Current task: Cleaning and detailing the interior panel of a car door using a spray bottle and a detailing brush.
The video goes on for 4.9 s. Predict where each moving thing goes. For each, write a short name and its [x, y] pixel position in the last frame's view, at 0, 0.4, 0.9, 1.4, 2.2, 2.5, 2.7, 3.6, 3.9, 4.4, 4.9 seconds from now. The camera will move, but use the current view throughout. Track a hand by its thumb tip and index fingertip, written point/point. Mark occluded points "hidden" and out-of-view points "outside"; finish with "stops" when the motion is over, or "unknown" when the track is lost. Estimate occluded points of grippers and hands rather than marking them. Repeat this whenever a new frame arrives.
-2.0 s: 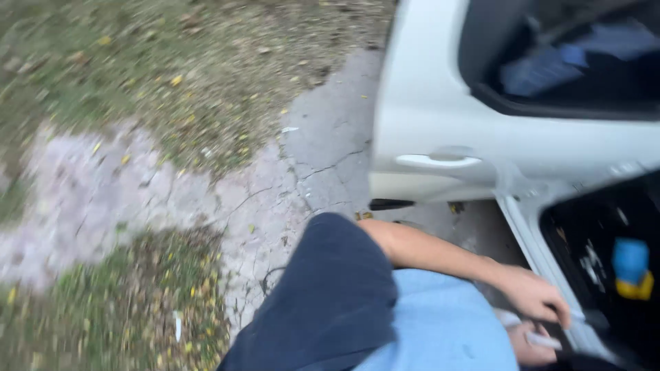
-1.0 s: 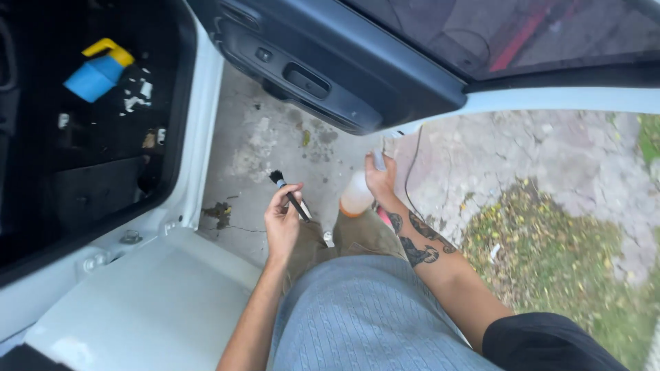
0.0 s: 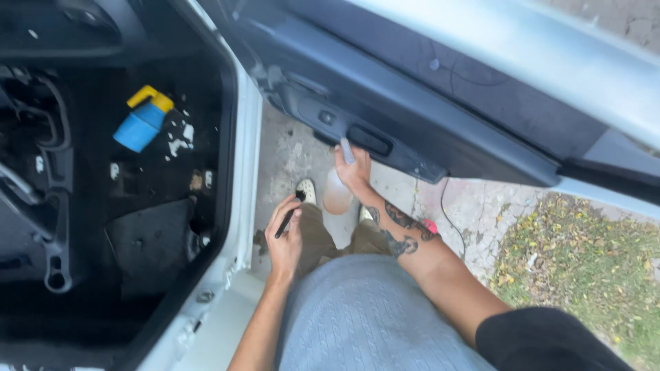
black detailing brush: [289, 214] [253, 158] [319, 123] [377, 130] [380, 154] [403, 167] [434, 179] [385, 182] [388, 182] [346, 157] [347, 157]
translucent spray bottle with orange liquid: [338, 183] [312, 174] [343, 182] [392, 203] [465, 224] [473, 227] [468, 224] [474, 227] [474, 223] [468, 207] [444, 194]
left hand: [300, 208]/[302, 204] [264, 152]/[267, 150] [320, 117]/[322, 117] [362, 135]/[365, 134] [380, 149]/[390, 151] [410, 161]/[416, 166] [434, 173]/[439, 174] [398, 180]/[403, 181] [393, 187]/[402, 180] [357, 154]/[359, 155] [348, 148]/[351, 152]
right hand: [335, 150]/[340, 160] [306, 139]/[312, 151] [352, 174]/[344, 171] [399, 197]/[390, 193] [473, 216]/[465, 215] [479, 216]/[472, 217] [476, 215]/[470, 216] [483, 215]/[476, 215] [482, 211]/[476, 212] [477, 195]/[471, 197] [449, 182]/[442, 183]

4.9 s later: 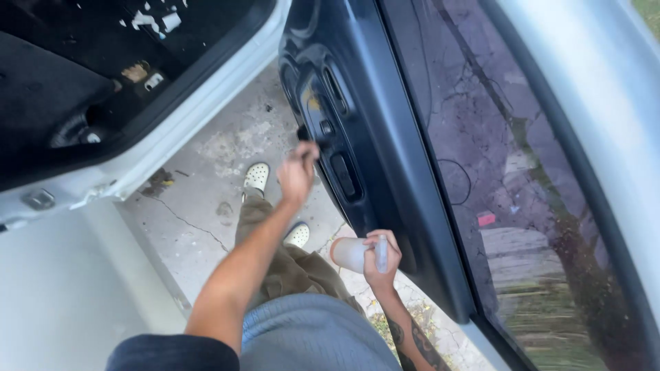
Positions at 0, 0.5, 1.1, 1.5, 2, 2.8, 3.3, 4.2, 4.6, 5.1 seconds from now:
black detailing brush: [307, 155] [307, 138] [303, 101] [304, 108] [304, 116] [311, 150] [287, 133] [337, 171] [329, 164] [332, 164]
translucent spray bottle with orange liquid: [356, 255] [327, 215] [325, 203] [324, 206] [325, 209] [327, 214] [325, 230] [339, 236] [339, 245] [339, 246]
left hand: [316, 148]/[315, 154] [314, 130]/[314, 133] [309, 107]/[306, 115] [310, 104]/[307, 107] [306, 116]/[310, 119] [315, 148]/[321, 147] [294, 137]/[299, 132] [330, 170]/[334, 165] [324, 169]/[328, 163] [324, 171]/[329, 164]
right hand: [368, 249]/[362, 246] [341, 216]/[333, 211] [339, 203]/[332, 196] [337, 205]/[331, 199] [337, 208]/[332, 201] [339, 211]/[334, 206] [333, 193]/[333, 198] [339, 204]/[340, 206] [341, 223]/[339, 224] [345, 226]/[342, 227]

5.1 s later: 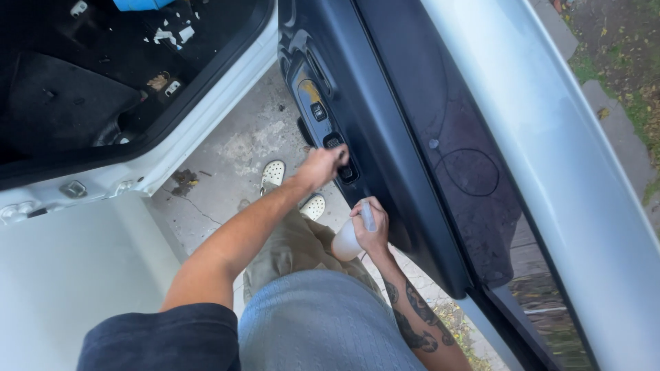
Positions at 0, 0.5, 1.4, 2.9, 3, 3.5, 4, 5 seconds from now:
black detailing brush: [341, 158] [333, 138] [350, 178] hidden hidden [330, 154] [352, 174] [300, 108]
translucent spray bottle with orange liquid: [350, 237] [347, 241] [352, 240] [363, 246] [361, 247] [366, 244] [365, 240] [347, 200]
left hand: [333, 165]/[338, 158] [335, 159]/[338, 147] [345, 176]/[347, 173] [362, 171]/[360, 169] [358, 164]/[358, 163] [333, 164]/[328, 171] [351, 173]/[351, 180] [304, 106]/[301, 108]
right hand: [355, 218]/[352, 218] [355, 222]/[351, 222] [359, 222]/[355, 223] [374, 227]/[370, 227] [374, 228]/[370, 228] [376, 229]/[371, 228] [375, 226]/[370, 224] [362, 198]/[353, 191]

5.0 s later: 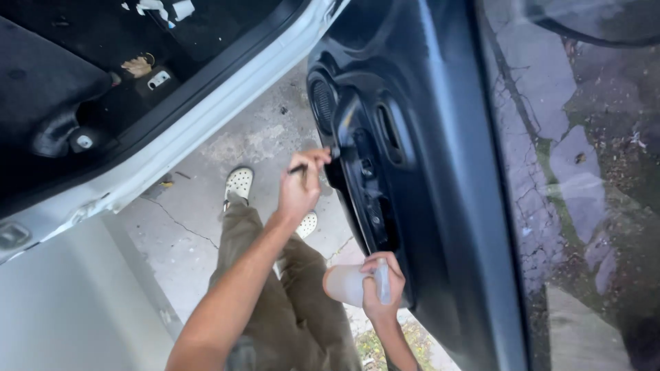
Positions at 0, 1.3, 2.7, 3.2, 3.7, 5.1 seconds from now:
black detailing brush: [312, 162] [338, 131] [291, 214] [359, 204] [386, 241] [366, 238]
translucent spray bottle with orange liquid: [352, 283] [331, 205] [349, 227] [364, 289] [373, 317] [362, 297]
left hand: [316, 159]/[314, 164] [335, 123]/[329, 131] [286, 237]/[293, 227] [351, 209]/[356, 200] [382, 253]/[388, 242] [353, 247]/[367, 233]
right hand: [369, 282]/[361, 274] [347, 209]/[347, 207] [368, 241]/[367, 240] [381, 305]/[381, 301] [386, 321]/[389, 319] [375, 310]/[373, 302]

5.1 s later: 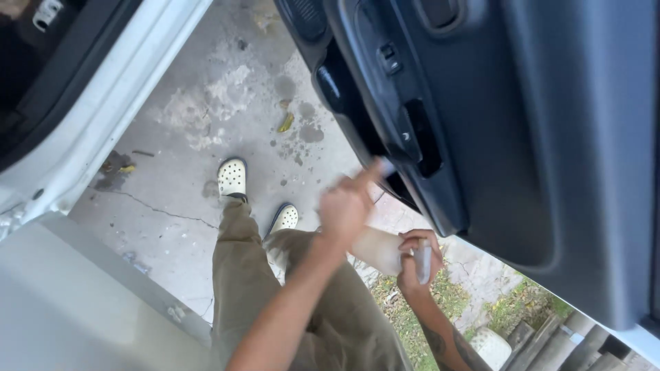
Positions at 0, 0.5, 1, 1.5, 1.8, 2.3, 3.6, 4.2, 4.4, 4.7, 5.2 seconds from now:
black detailing brush: [377, 171] [359, 173] [370, 173] [389, 194] [377, 197] [391, 226] [258, 56] [256, 28] [253, 38] [231, 67] [178, 75]
translucent spray bottle with orange liquid: [384, 250] [394, 266] [429, 273] [432, 282] [431, 301] [431, 301] [401, 276] [373, 248] [378, 229] [360, 184] [341, 189]
left hand: [361, 188]/[378, 163] [348, 184]/[365, 156] [364, 193]/[376, 168] [377, 207]/[390, 181] [373, 222]/[382, 197] [378, 236]/[389, 217] [252, 81]/[260, 59] [223, 36]/[241, 60] [216, 47]/[233, 72] [194, 78]/[212, 103] [160, 82]/[180, 102]
right hand: [404, 262]/[399, 253] [417, 266]/[411, 258] [443, 266]/[436, 266] [448, 278]/[442, 277] [447, 296]/[442, 295] [445, 297]/[440, 296] [426, 276]/[422, 273] [418, 257]/[417, 258] [420, 227]/[415, 226] [406, 166]/[400, 167] [396, 165]/[387, 167]

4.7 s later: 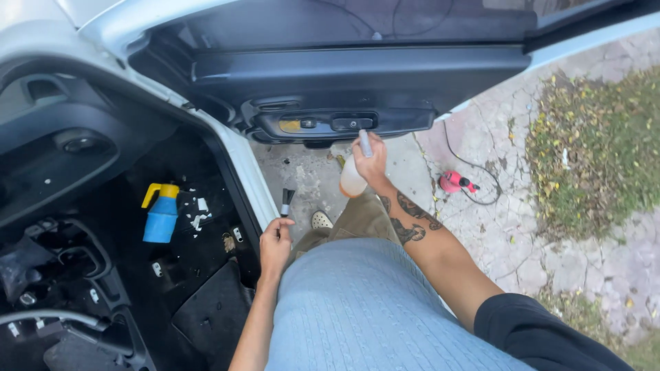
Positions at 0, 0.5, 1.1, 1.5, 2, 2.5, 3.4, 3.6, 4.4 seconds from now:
black detailing brush: [284, 211] [282, 230] [298, 208] [322, 165] [311, 127] [407, 95] [440, 102] [401, 97] [391, 116]
translucent spray bottle with orange liquid: [355, 171] [354, 181] [419, 180] [379, 171] [382, 158] [451, 162] [486, 146] [493, 147] [483, 141]
left hand: [283, 226]/[294, 224] [282, 237]/[291, 234] [297, 224]/[306, 221] [322, 178]/[325, 168] [315, 136]/[309, 125] [398, 105]/[397, 84] [434, 113]/[436, 95] [408, 107]/[406, 90] [392, 123]/[390, 112]
right hand: [355, 143]/[354, 147] [352, 149]/[353, 153] [433, 148]/[438, 148] [377, 144]/[380, 147] [380, 136]/[381, 140] [454, 143]/[452, 141] [483, 133]/[482, 132] [489, 133]/[488, 131] [479, 130]/[478, 129]

